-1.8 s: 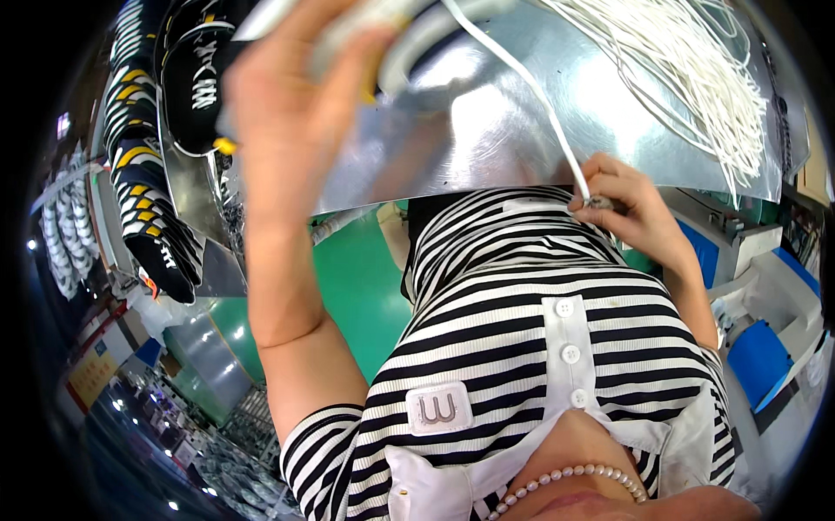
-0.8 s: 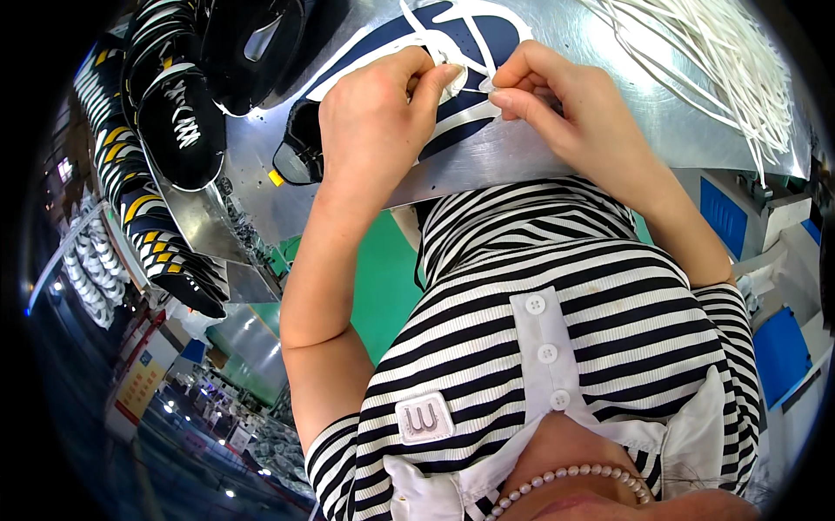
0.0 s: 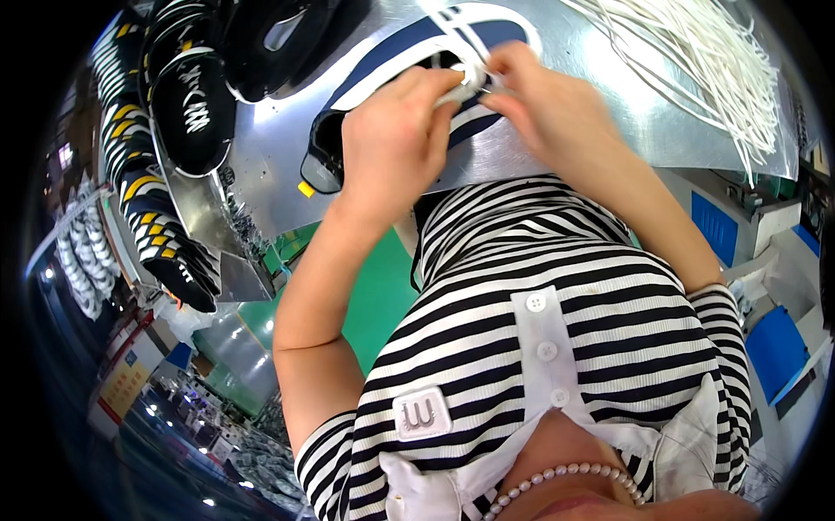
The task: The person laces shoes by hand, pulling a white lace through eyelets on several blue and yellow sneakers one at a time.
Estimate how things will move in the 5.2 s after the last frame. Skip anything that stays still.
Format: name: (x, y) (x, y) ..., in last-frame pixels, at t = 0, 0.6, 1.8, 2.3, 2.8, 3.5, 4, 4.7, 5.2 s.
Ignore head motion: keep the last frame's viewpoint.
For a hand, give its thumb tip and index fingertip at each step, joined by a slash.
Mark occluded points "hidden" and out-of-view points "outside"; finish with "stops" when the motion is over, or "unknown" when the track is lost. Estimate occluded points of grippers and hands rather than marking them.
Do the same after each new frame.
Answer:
navy, white and yellow sneaker upper: (424, 85) (407, 71) (446, 68) (464, 62) (449, 85) (458, 82) (456, 82) (439, 83) (449, 72)
white shoelace: (459, 36) (497, 132) (454, 87) (509, 64) (508, 100) (517, 103) (515, 105) (245, 104) (495, 63)
lacing hook tool: (496, 86) (556, 21) (576, 40) (545, 23) (512, 37) (550, 60) (524, 43) (482, 1) (532, 76)
left hand: (450, 107)/(454, 80) (459, 88)/(462, 104) (304, 125)/(306, 118) (485, 17)/outside (478, 36)/(486, 72) (485, 64)/(482, 66) (467, 71)/(481, 101) (90, 295)/(91, 255) (463, 101)/(446, 85)
right hand: (493, 102)/(501, 75) (499, 46)/(509, 4) (539, 45)/(555, 20) (511, 32)/(503, 25) (487, 53)/(495, 19) (526, 65)/(528, 56) (518, 46)/(514, 32) (486, 17)/outside (527, 84)/(518, 55)

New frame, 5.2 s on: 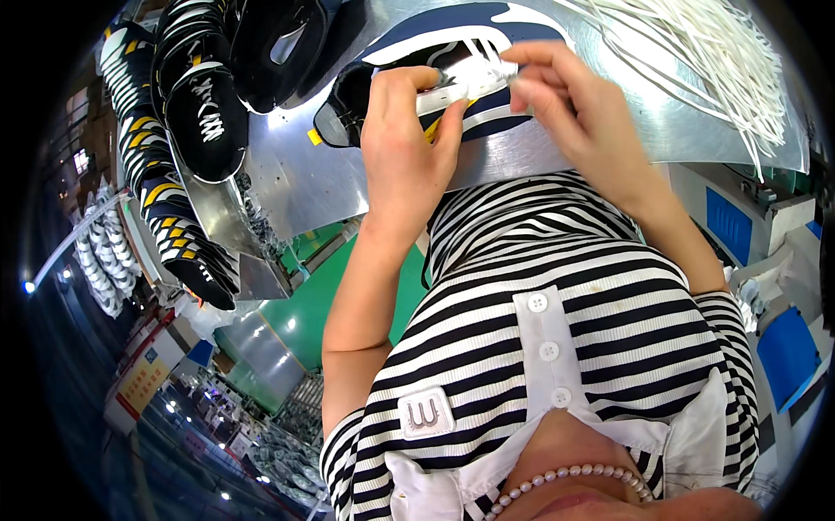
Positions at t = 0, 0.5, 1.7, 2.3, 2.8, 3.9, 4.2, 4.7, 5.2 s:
navy, white and yellow sneaker upper: (444, 78) (446, 80) (452, 90) (451, 86) (473, 93) (469, 107) (469, 99) (455, 70) (444, 55)
white shoelace: (485, 68) (481, 80) (487, 124) (495, 125) (539, 88) (525, 127) (502, 124) (516, 82) (497, 62)
lacing hook tool: (522, 78) (504, 99) (489, 88) (505, 94) outside (546, 86) (497, 83) (538, 49) (532, 93)
left hand: (459, 106)/(440, 92) (474, 113)/(451, 102) (491, 139)/(479, 131) (493, 137)/(473, 130) (502, 147)/(473, 114) (489, 96)/(452, 53) (468, 90)/(449, 50) (450, 58)/(411, 19) (465, 93)/(439, 60)
right hand: (516, 87)/(507, 58) (494, 103)/(503, 88) (475, 112)/(462, 100) (504, 111)/(484, 100) outside (531, 94)/(535, 80) (503, 89)/(510, 76) (521, 54)/(523, 39) (520, 98)/(538, 90)

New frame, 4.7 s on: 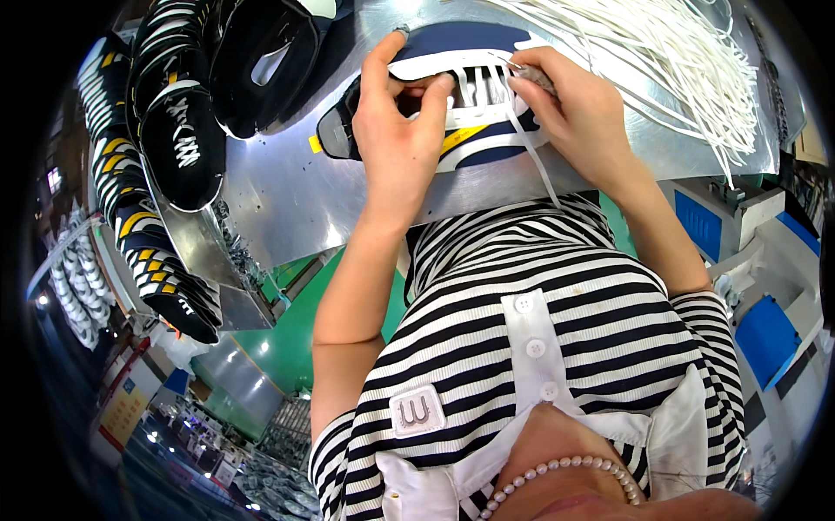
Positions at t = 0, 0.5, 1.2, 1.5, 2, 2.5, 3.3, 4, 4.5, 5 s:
navy, white and yellow sneaker upper: (450, 98) (443, 83) (428, 55) (425, 84) (430, 82) (437, 82) (430, 105) (433, 111) stops
white shoelace: (509, 111) (491, 90) (491, 68) (478, 70) (475, 57) (478, 57) (479, 133) (467, 95) (469, 107) (480, 111)
lacing hook tool: (532, 78) (524, 121) (537, 110) (535, 98) (508, 53) (521, 102) (462, 96) (514, 57) (486, 47) (514, 82)
left hand: (446, 86)/(408, 42) (461, 122)/(439, 89) (463, 96)/(457, 70) (456, 98)/(444, 81) (480, 97)/(449, 84) (482, 104)/(455, 93) (453, 137)/(459, 132) (461, 118)/(409, 72) (450, 78)/(411, 65) (456, 97)/(415, 70)
right hand: (516, 84)/(518, 67) (512, 126)/(529, 118) (496, 144)/(493, 138) (502, 114)/(499, 98) (492, 54)/(490, 35) (513, 103)/(518, 95) (481, 106)/(468, 85) (478, 72)/(470, 57) (456, 64)/(450, 51) (494, 89)/(495, 77)

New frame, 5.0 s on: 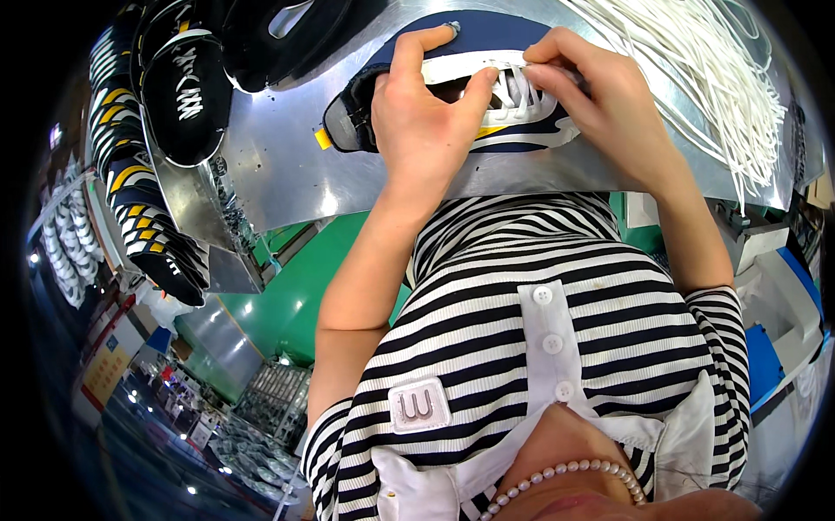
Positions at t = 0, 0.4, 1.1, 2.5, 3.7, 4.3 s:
navy, white and yellow sneaker upper: (457, 85) (460, 86) (468, 89) (484, 79) (497, 93) (441, 115)
white shoelace: (514, 94) (479, 100) (504, 93) (517, 73) (549, 96) (483, 103)
lacing hook tool: (555, 70) (563, 59) (576, 40) (565, 92) (606, 59) (495, 32)
left hand: (491, 75)/(450, 40) (463, 73)/(453, 44) (481, 98)/(449, 36) (496, 110)/(478, 87) (518, 142)/(510, 119) (378, 181)/(386, 151)
right hand: (533, 74)/(535, 62) (478, 72)/(471, 19) (544, 33)/(536, 15) (519, 93)/(522, 96) (577, 61)/(577, 42) (472, 36)/(475, 28)

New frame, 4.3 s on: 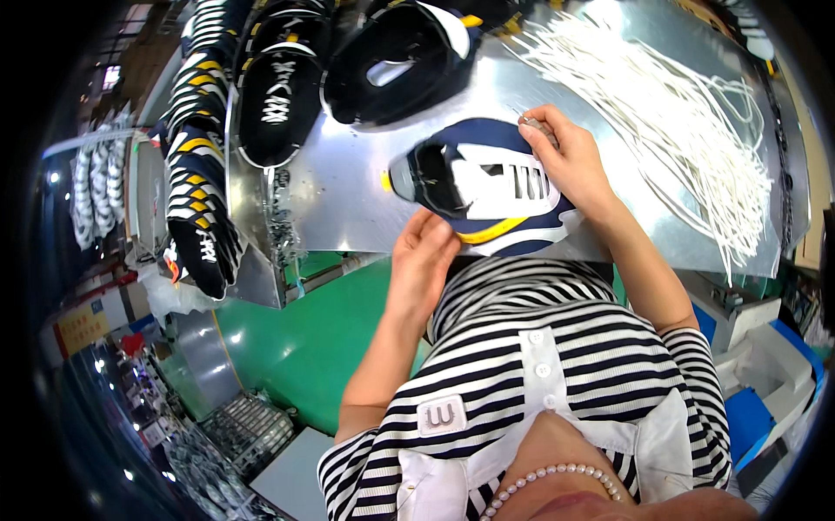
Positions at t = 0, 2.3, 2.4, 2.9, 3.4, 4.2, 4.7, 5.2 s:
navy, white and yellow sneaker upper: (398, 63) (470, 136) (471, 124) (464, 137) (479, 136) (469, 174) (462, 135) (470, 112)
white shoelace: hidden (534, 171) (533, 152) (523, 137) (548, 181) (539, 215) (552, 207) (529, 131)
lacing hook tool: (539, 128) (549, 121) (544, 96) (544, 95) (555, 138) (572, 118) (581, 107) (543, 138)
left hand: (430, 229)/(439, 208) (468, 108)/(482, 134) (472, 95)/(493, 114) (475, 89)/(518, 116) (515, 127)/(518, 127) (530, 163)/(528, 137) (473, 119)/(469, 122) (486, 159)/(476, 146)
right hand: (522, 128)/(524, 122) (523, 119)/(521, 120) (521, 94)/(519, 93) (520, 97)/(519, 88) (530, 140)/(545, 122) (533, 148)/(542, 138) (536, 124)/(549, 92) (524, 142)/(533, 133)

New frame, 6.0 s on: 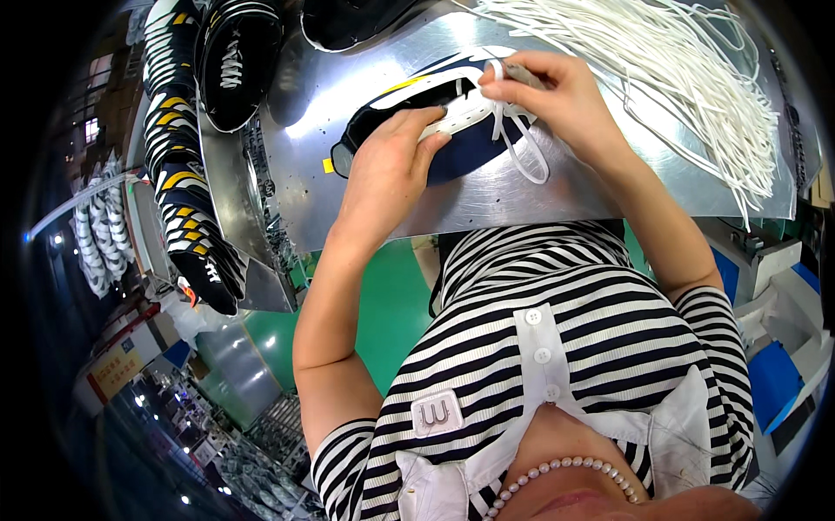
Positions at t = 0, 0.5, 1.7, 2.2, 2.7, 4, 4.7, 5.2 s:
navy, white and yellow sneaker upper: (437, 120) (440, 118) (439, 129) (444, 137) (459, 142) (473, 110) (466, 125) (470, 122)
white shoelace: (514, 133) (498, 101) (518, 204) (502, 207) (507, 199) (523, 95) (506, 109) (520, 127)
lacing hook tool: (522, 76) (513, 108) (551, 84) (557, 91) (567, 96) (571, 74) (524, 92) (542, 106)
left hand: (447, 132)/(437, 114) (483, 101)/(461, 105) (480, 134)/(478, 147) (472, 143)/(473, 148) (468, 127)/(471, 125) (483, 76)/(468, 67) (492, 99)/(482, 96) (488, 103)/(489, 115)
right hand: (487, 93)/(486, 85) (507, 90)/(509, 84) (504, 102)/(513, 64) (513, 109)/(521, 70) (528, 106)/(538, 86) (536, 79)/(530, 78) (503, 99)/(514, 82) (527, 111)/(533, 111)

